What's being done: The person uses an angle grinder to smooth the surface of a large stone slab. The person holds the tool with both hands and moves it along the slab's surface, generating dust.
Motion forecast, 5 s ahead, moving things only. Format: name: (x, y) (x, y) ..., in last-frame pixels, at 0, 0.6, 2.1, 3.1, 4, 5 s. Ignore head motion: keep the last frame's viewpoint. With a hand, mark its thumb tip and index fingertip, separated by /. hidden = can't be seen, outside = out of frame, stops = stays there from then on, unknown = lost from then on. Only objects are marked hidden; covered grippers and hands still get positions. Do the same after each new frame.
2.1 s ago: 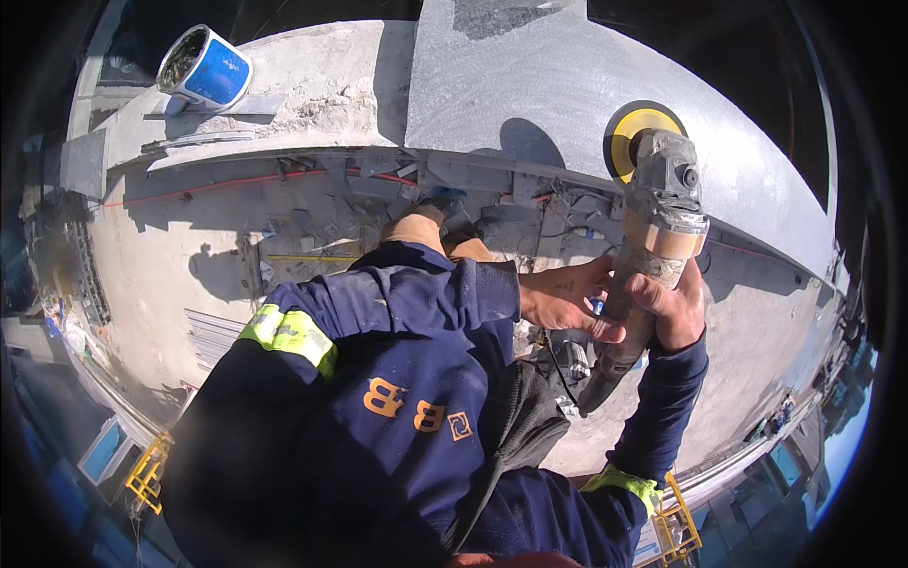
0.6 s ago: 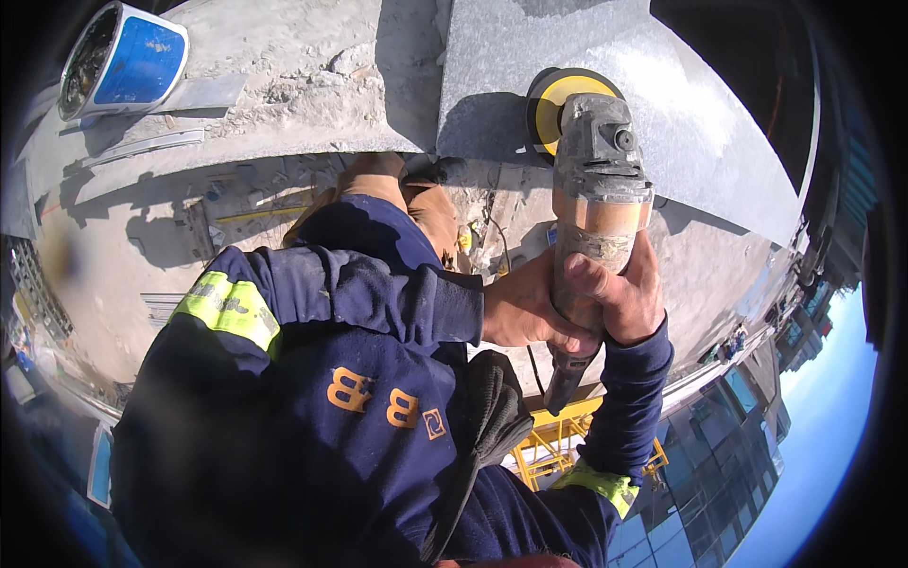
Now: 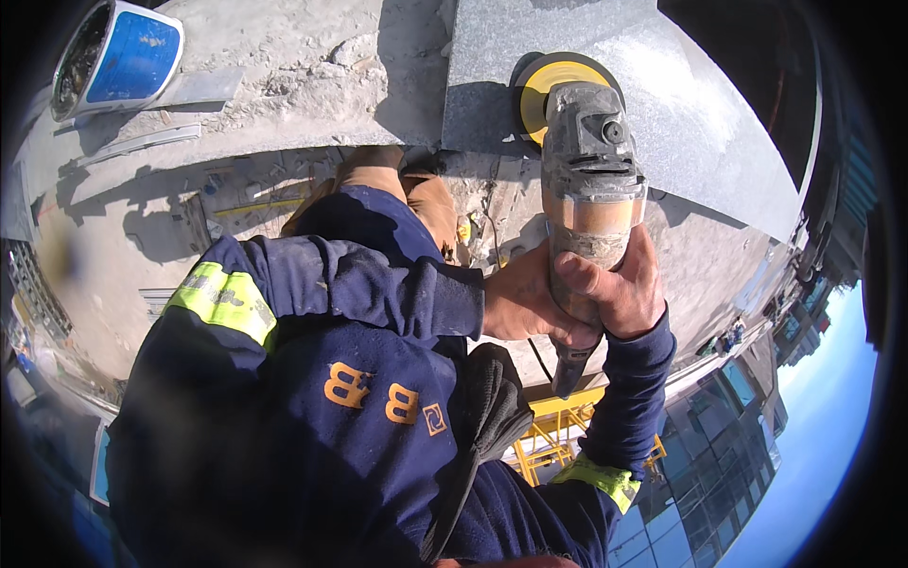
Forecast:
angle grinder with yellow disc: (592, 234) (586, 240) (575, 261) (667, 219) (680, 126) (572, 382)
left hand: (596, 340)/(613, 275) (587, 351)/(601, 298) (567, 359)/(588, 291) (647, 295)/(652, 263) (684, 188)/(679, 171) (626, 56)/outside
right hand: (567, 259)/(589, 189) (560, 270)/(580, 192) (559, 298)/(575, 228) (668, 218)/(663, 192) (684, 99)/(666, 90) (584, 393)/(589, 371)

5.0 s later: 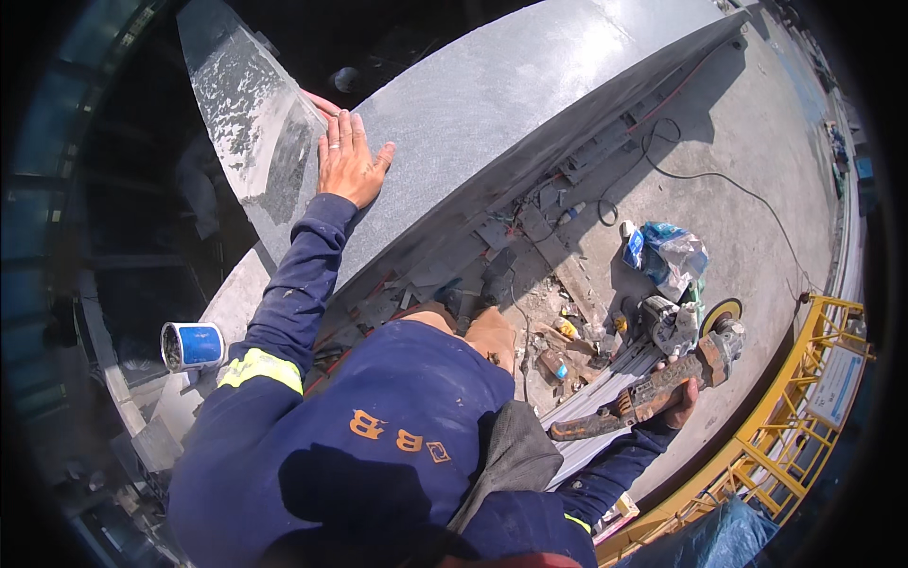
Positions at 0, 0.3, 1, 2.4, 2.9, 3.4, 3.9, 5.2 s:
angle grinder with yellow disc: (674, 383) (658, 413) (684, 355) (708, 310) (709, 301) (710, 284) (656, 216) (701, 272)
left hand: (387, 147)/(352, 114) (633, 179)/(620, 142) (427, 293)/(433, 261) (392, 233)/(365, 195) (407, 252)/(364, 222) (477, 228)/(447, 184) (352, 186)/(325, 156) (415, 124)/(394, 95)
right hand: (694, 384)/(687, 357) (674, 419)/(674, 390) (711, 370)/(702, 326) (739, 318)/(722, 274) (742, 307)/(723, 264) (745, 285)/(723, 239) (696, 214)/(645, 154) (758, 285)/(719, 192)

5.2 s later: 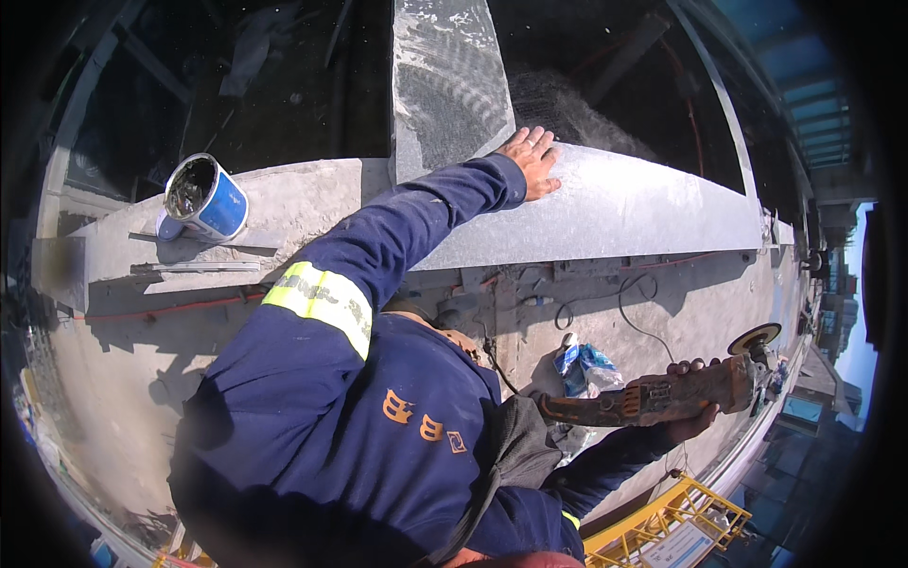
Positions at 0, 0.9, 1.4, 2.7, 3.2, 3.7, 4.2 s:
angle grinder with yellow disc: (687, 393) (675, 404) (643, 298) (436, 258) (369, 268) (407, 272) (346, 321)
left hand: (557, 183)/(552, 147) (503, 199)/(516, 168) (579, 367)/(586, 307) (400, 256)/(429, 207) (346, 272)/(354, 209) (393, 279)/(405, 211) (332, 340)/(327, 266)
right hand: (714, 411)/(716, 359) (699, 420)/(699, 377) (645, 306)/(649, 272) (481, 327)/(500, 257) (523, 408)/(518, 411) (518, 400)/(517, 401) (512, 393)/(507, 397)

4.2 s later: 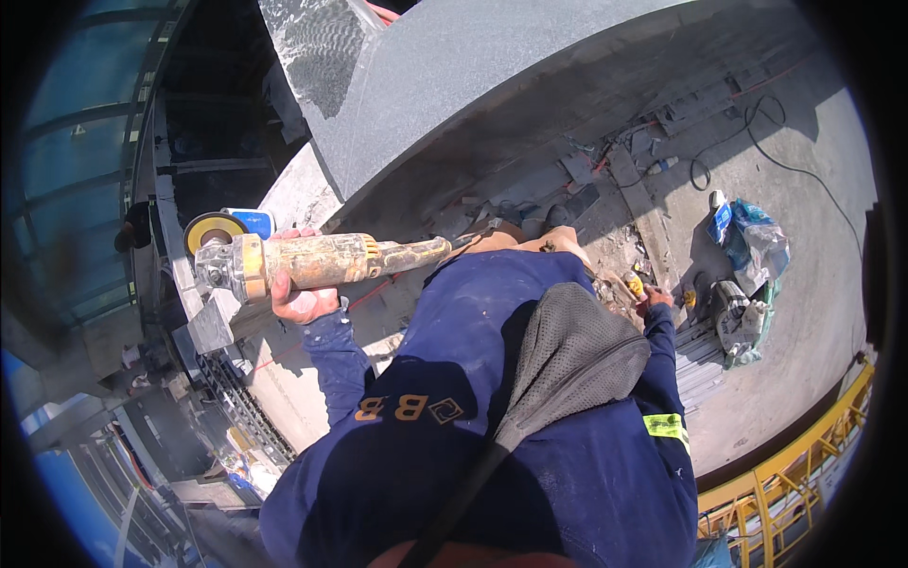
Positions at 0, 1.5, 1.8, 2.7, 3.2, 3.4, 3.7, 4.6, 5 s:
angle grinder with yellow disc: (301, 263) (397, 113) (416, 95) (385, 108) (395, 92) (389, 100) (397, 98) (385, 103) (401, 84)
left hand: (279, 280)/(275, 233) (371, 114)/(391, 87) (397, 90)/(420, 65) (373, 93)/(390, 83) (381, 78)/(397, 68) (376, 88)/(393, 76) (386, 85)/(402, 74) (374, 90)/(389, 79) (390, 70)/(403, 60)
right hand: (646, 282)/(643, 289) (448, 186)/(427, 85) (449, 174)/(459, 82) (407, 171)/(413, 82) (415, 158)/(426, 69) (410, 164)/(418, 77) (417, 162)/(427, 75) (408, 163)/(407, 77) (421, 148)/(429, 64)

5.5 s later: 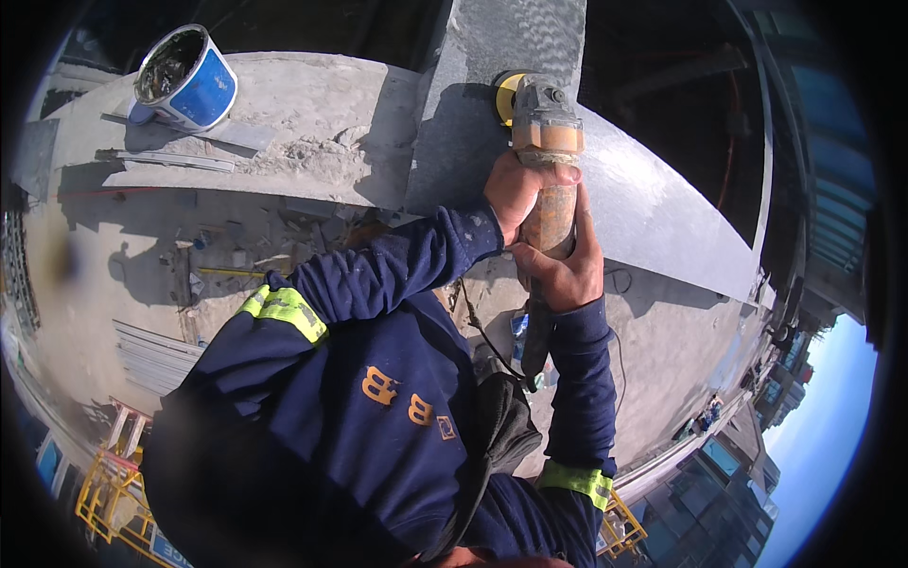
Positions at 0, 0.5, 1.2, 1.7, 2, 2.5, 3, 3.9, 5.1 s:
angle grinder with yellow disc: (548, 173) (515, 162) (568, 182) (566, 180) (531, 170) (543, 172) (569, 180) (537, 165) (523, 156)
left hand: (571, 171)/(570, 158) (541, 162)/(542, 148) (590, 181)/(588, 166) (588, 179)/(586, 166) (556, 170)/(555, 158) (564, 169)/(563, 158) (592, 177)/(591, 164) (559, 164)/(560, 153) (547, 156)/(547, 147)
right hand: (521, 247)/(579, 181) (497, 246)/(556, 171) (534, 250)/(591, 190) (529, 247)/(589, 191) (502, 248)/(563, 180) (508, 244)/(571, 180) (530, 247)/(589, 191) (504, 240)/(567, 174) (493, 235)/(559, 166)

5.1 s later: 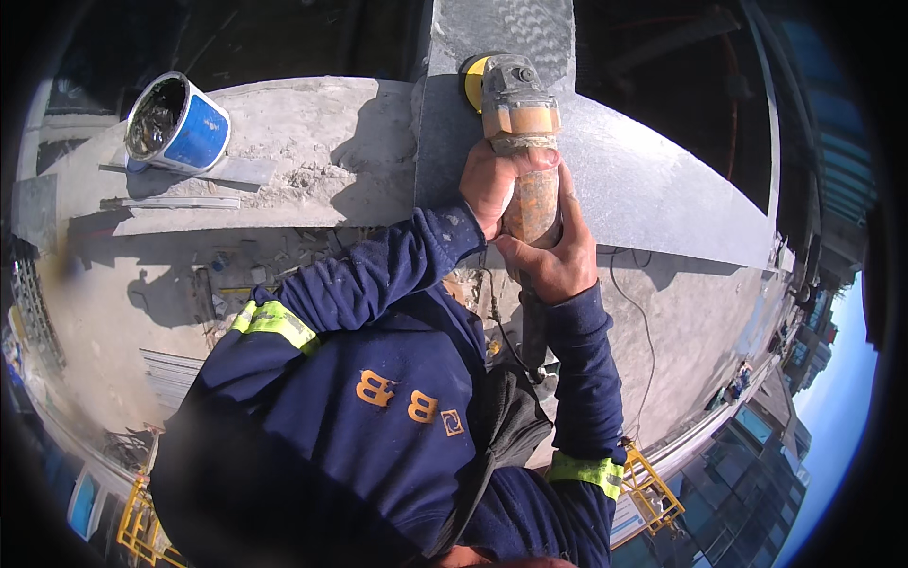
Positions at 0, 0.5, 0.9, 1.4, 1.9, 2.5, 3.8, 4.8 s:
angle grinder with yellow disc: (525, 158) (579, 170) (518, 154) (547, 159) (575, 166) (555, 158) (583, 174) (565, 156)
left hand: (548, 156)/(549, 144) (601, 167)/(597, 153) (543, 153)/(544, 141) (568, 155)/(566, 142) (597, 162)/(593, 151) (578, 155)/(576, 144) (604, 171)/(600, 157) (587, 153)/(585, 141)
right hand: (503, 241)/(562, 162) (543, 240)/(597, 180) (500, 238)/(557, 159) (520, 238)/(580, 165) (540, 235)/(598, 172) (526, 234)/(583, 167) (548, 240)/(603, 184) (532, 232)/(590, 168)

